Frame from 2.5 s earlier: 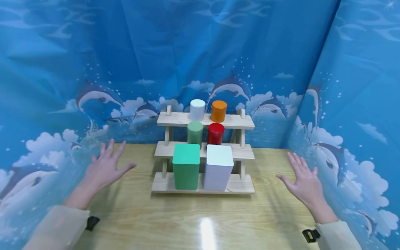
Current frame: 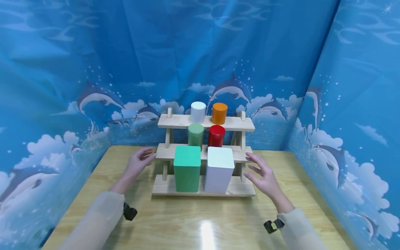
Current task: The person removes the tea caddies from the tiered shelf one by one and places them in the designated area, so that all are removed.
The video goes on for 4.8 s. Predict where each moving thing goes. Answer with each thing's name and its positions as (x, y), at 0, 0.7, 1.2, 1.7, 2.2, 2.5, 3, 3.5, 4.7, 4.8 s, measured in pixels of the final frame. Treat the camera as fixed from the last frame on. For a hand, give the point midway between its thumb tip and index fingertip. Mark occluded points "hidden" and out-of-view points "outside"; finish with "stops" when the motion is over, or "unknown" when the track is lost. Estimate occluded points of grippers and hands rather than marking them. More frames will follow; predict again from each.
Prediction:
white rectangular tea caddy: (219, 169) (219, 169) (219, 170) (220, 170) (220, 171) (222, 170) (222, 183) (215, 192) (178, 204) (174, 205)
right hand: (245, 163) (231, 160) (226, 161) (225, 161) (226, 163) (229, 165) (230, 176) (224, 186) (186, 201) (183, 201)

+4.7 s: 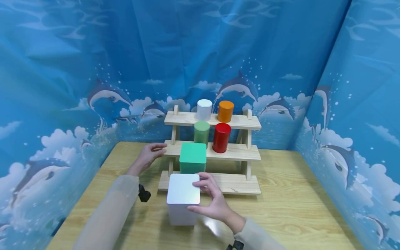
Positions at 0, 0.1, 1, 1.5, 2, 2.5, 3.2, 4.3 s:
white rectangular tea caddy: (183, 200) (179, 200) (167, 199) (164, 200) stops
right hand: (191, 197) (188, 197) (175, 196) (172, 199) (178, 198) (189, 190) (208, 176) (208, 158)

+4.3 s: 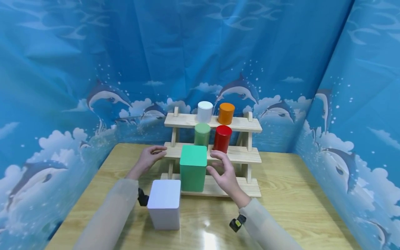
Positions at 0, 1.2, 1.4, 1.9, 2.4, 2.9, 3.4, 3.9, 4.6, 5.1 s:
green rectangular tea caddy: (193, 167) (193, 168) (193, 168) (195, 171) (198, 175) (202, 180) (205, 184) (203, 194) (196, 203) (195, 204)
right hand: (209, 161) (200, 159) (199, 160) (201, 164) (206, 169) (209, 175) (214, 180) (210, 189) (204, 199) (203, 201)

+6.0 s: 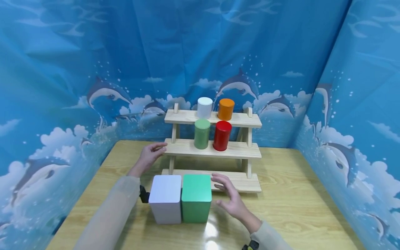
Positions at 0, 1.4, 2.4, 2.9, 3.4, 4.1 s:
right hand: (215, 188) (231, 165) (229, 145) (227, 137) (224, 130) (222, 130)

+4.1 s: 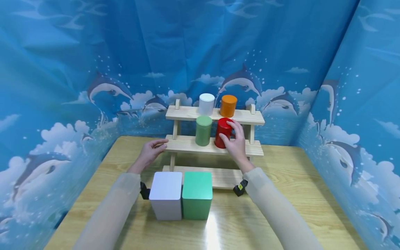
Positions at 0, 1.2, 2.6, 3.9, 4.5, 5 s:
red cylindrical tea caddy: (224, 133) (224, 143) (227, 180) (222, 201) stops
right hand: (224, 128) (225, 139) (229, 179) (225, 203) (230, 191) (233, 171)

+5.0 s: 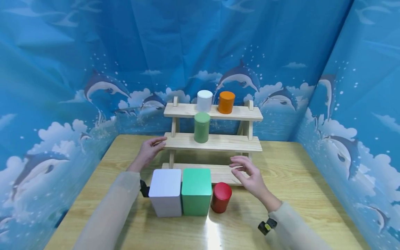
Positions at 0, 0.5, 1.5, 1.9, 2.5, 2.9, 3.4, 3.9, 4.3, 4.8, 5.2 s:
light green cylindrical tea caddy: (202, 128) (202, 128) (202, 128) (202, 128) (202, 128) (201, 128) (202, 128) (208, 128) (212, 129) (218, 129) (222, 135)
right hand: (232, 167) (226, 151) (215, 129) (213, 123) (205, 121) (202, 123) (202, 123) (209, 122) (214, 123) (221, 123) (226, 129)

